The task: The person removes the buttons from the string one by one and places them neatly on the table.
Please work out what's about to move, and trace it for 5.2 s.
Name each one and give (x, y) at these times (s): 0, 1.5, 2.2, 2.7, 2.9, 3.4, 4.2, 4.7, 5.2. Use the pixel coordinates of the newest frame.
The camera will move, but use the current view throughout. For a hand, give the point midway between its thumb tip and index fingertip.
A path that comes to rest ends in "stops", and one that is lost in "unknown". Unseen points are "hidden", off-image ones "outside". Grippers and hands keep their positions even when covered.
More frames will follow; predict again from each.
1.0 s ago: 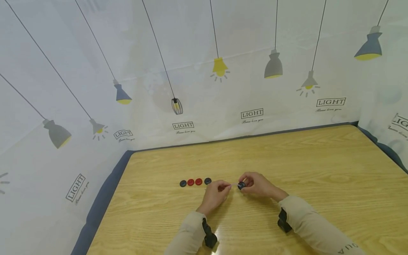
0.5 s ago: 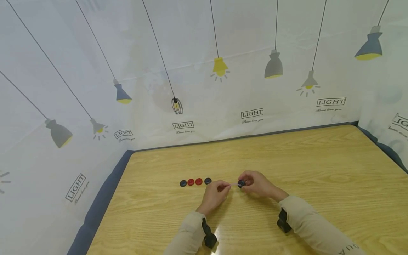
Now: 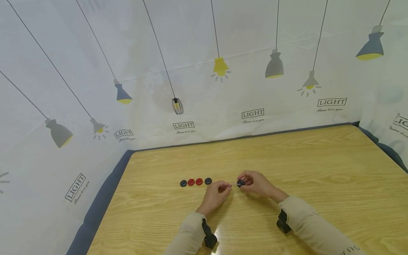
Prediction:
dark blue button: (240, 183) (237, 182) (236, 181) (235, 181) (235, 181) (232, 182) (231, 184) (228, 184) (222, 186)
thin pale pink string: (233, 186) (233, 185) (237, 183) (237, 183) (237, 183) (238, 183) (242, 182) (246, 183) (245, 184)
left hand: (231, 184) (235, 179) (236, 178) (235, 178) (234, 178) (232, 179) (232, 181) (228, 181) (222, 183)
right hand: (238, 181) (237, 180) (235, 178) (236, 179) (237, 179) (241, 178) (255, 176) (264, 176) (267, 177)

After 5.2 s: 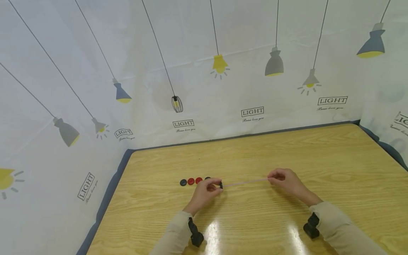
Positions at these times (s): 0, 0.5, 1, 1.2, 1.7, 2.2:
right hand: (266, 176) (269, 176) (275, 178) stops

